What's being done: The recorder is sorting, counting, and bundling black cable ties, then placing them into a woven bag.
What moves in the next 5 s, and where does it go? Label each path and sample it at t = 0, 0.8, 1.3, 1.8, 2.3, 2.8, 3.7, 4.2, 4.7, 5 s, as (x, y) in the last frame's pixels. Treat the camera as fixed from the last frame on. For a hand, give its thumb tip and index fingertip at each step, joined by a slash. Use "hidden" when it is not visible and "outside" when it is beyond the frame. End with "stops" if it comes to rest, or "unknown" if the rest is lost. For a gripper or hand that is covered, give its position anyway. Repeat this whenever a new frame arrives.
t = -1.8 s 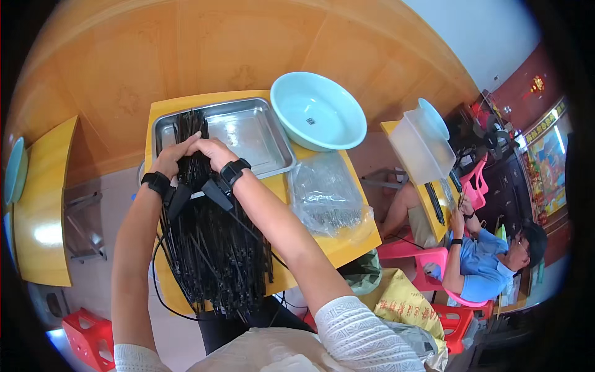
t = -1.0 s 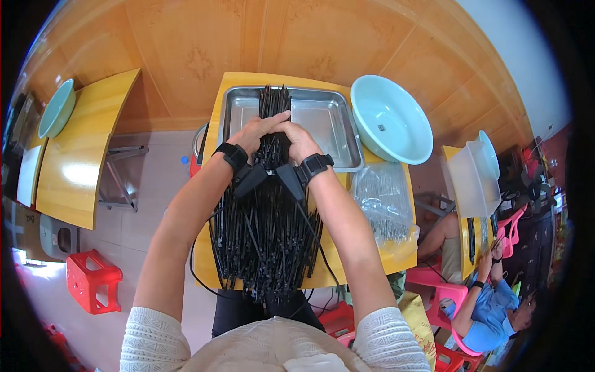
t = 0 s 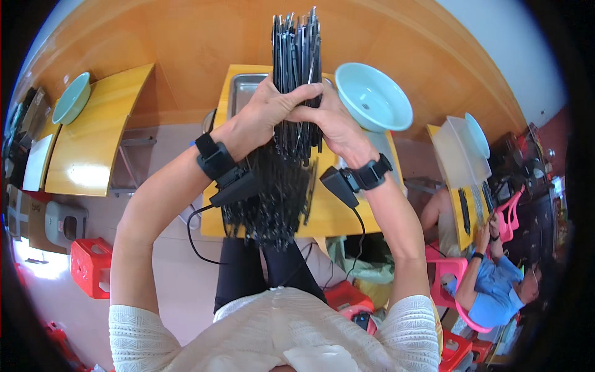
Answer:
bundle of black cable ties: (297, 88) (364, 193) (357, 196) (403, 228) (358, 263) (364, 255) hidden hidden hidden hidden
green woven bag: (361, 260) (361, 260) (361, 260) (361, 260) (361, 260) (361, 260) (361, 260) (372, 247) (385, 250) (386, 244)
left hand: (318, 86)/(316, 87) (364, 220)/(351, 176) (362, 223)/(348, 179) (399, 252)/(391, 225) (357, 269)/(358, 265) (370, 237)/(362, 246) (323, 230)/(317, 218) (321, 230)/(311, 223) (332, 237)/(328, 225) (331, 232)/(330, 220)
right hand: (288, 114)/(287, 87) (341, 213)/(353, 187) (335, 215)/(353, 186) (368, 256)/(385, 233) (357, 269)/(352, 267) (370, 241)/(364, 244) (322, 238)/(321, 240) (324, 220)/(328, 227) (316, 237)/(331, 244) (332, 224)/(345, 227)

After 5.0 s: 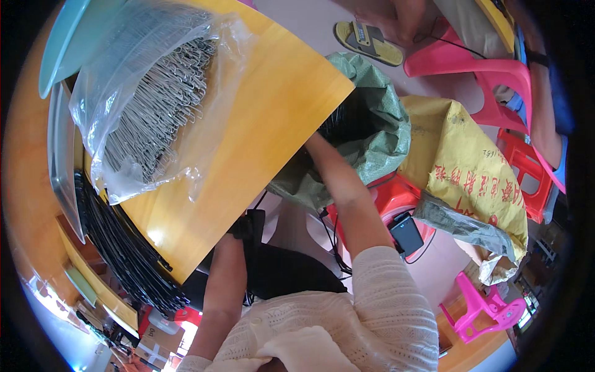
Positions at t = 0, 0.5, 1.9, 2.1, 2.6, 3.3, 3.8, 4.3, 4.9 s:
green woven bag: (349, 128) (338, 139) (330, 149) (321, 166) (338, 140) (363, 96) (354, 114) (374, 84) (372, 93)
left hand: (259, 157)/(244, 144) (263, 158)/(249, 145) (262, 165)/(251, 155) (266, 144)/(254, 134) (272, 140)/(258, 129) (313, 153)/(312, 159) (304, 146)/(286, 140) (270, 118)/(281, 103) (326, 133)/(299, 114)
right hand: (281, 107)/(303, 92) (275, 126)/(291, 106) (317, 141)/(309, 122) (386, 121)/(416, 110) (402, 103)/(400, 97) (396, 25)/(385, 14) (400, 81)/(442, 62) (414, 68)/(414, 62) (411, 67)/(415, 55)

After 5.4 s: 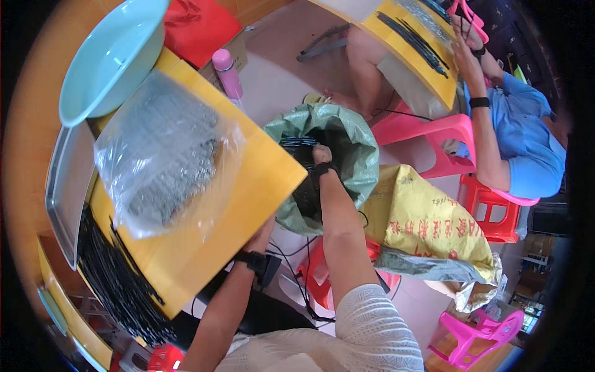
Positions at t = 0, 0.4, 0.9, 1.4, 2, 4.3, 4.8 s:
green woven bag: (321, 166) (304, 171) (299, 164) (291, 157) (301, 162) (321, 154) (312, 157)
left hand: (265, 210)/(251, 202) (253, 227)/(248, 226) (266, 209)/(256, 205) (266, 201)/(251, 193) (269, 202)/(256, 184) (269, 188)/(259, 179) (256, 231)/(244, 218)
right hand: (299, 147)/(299, 151) (324, 156)/(317, 161) (307, 152)/(308, 158) (303, 149)/(303, 151) (280, 159)/(283, 154) (368, 142)/(368, 137) (303, 233)/(301, 231)

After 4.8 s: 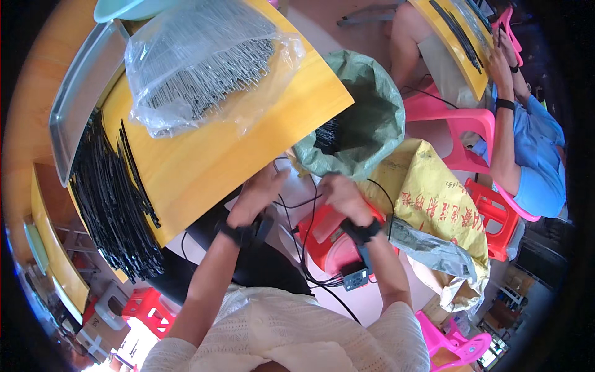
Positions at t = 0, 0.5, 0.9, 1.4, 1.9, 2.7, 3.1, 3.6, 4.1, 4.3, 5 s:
green woven bag: (353, 116) (353, 116) (353, 116) (353, 116) (355, 114) (325, 116) (348, 124) (346, 124) (347, 123) (351, 130) (356, 143)
left hand: (284, 170)/(274, 154) (260, 225)/(276, 222) (261, 226)/(280, 238) (272, 197)/(284, 197) (316, 148)/(291, 126) (285, 163)/(273, 145) (289, 171)/(282, 157) (292, 178)/(288, 166) (304, 163)/(292, 140) (308, 165)/(300, 141) (314, 162)/(308, 144)
right hand: (327, 186)/(325, 184) (284, 190)/(285, 186) (275, 207)/(274, 202) (336, 208)/(333, 203) (344, 122)/(344, 124) (313, 130)/(313, 131) (337, 125)/(338, 121) (340, 117)/(347, 122) (300, 103)/(291, 114) (328, 108)/(330, 110) (332, 60)/(331, 51)

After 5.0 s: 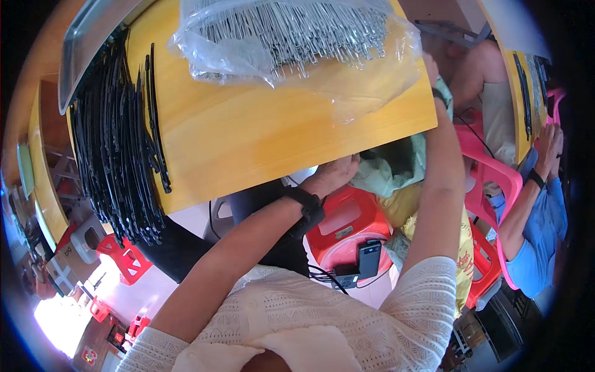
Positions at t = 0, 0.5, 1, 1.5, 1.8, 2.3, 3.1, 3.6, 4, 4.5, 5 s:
green woven bag: (400, 153) (407, 149) (407, 136) (401, 167) stops
left hand: (356, 157)/(356, 136) (363, 154)/(356, 125) (347, 140)/(338, 120) (373, 239)/(373, 198) outside unknown
right hand: (404, 61)/(405, 52) (446, 119)/(476, 116) (432, 147)/(434, 151) (502, 179)/(502, 166) (500, 302)/(540, 278) unknown

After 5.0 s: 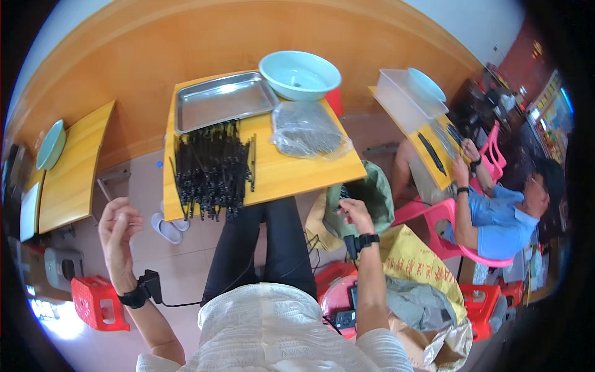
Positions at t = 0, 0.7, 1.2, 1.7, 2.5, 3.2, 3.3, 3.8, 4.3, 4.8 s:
pair of black cable ties: hidden hidden hidden hidden hidden (237, 184) (241, 184) (251, 191) (259, 181) (242, 183)
left hand: (121, 212)/(124, 199) (183, 176)/(171, 170) (202, 174)/(180, 165) (199, 178)/(179, 167) (167, 193)/(168, 187) (192, 191)/(195, 186) (193, 191)/(196, 185) (257, 215)/(264, 207) (257, 214)/(264, 219) (246, 220)/(248, 216)
right hand: (342, 201)/(339, 203) (288, 183)/(287, 184) (248, 158)/(266, 147) (265, 159)/(267, 153) (215, 186)/(217, 162) (258, 206)/(256, 184) (263, 209)/(261, 189) (269, 214)/(276, 187) (257, 201)/(258, 192) (268, 186)/(265, 185)

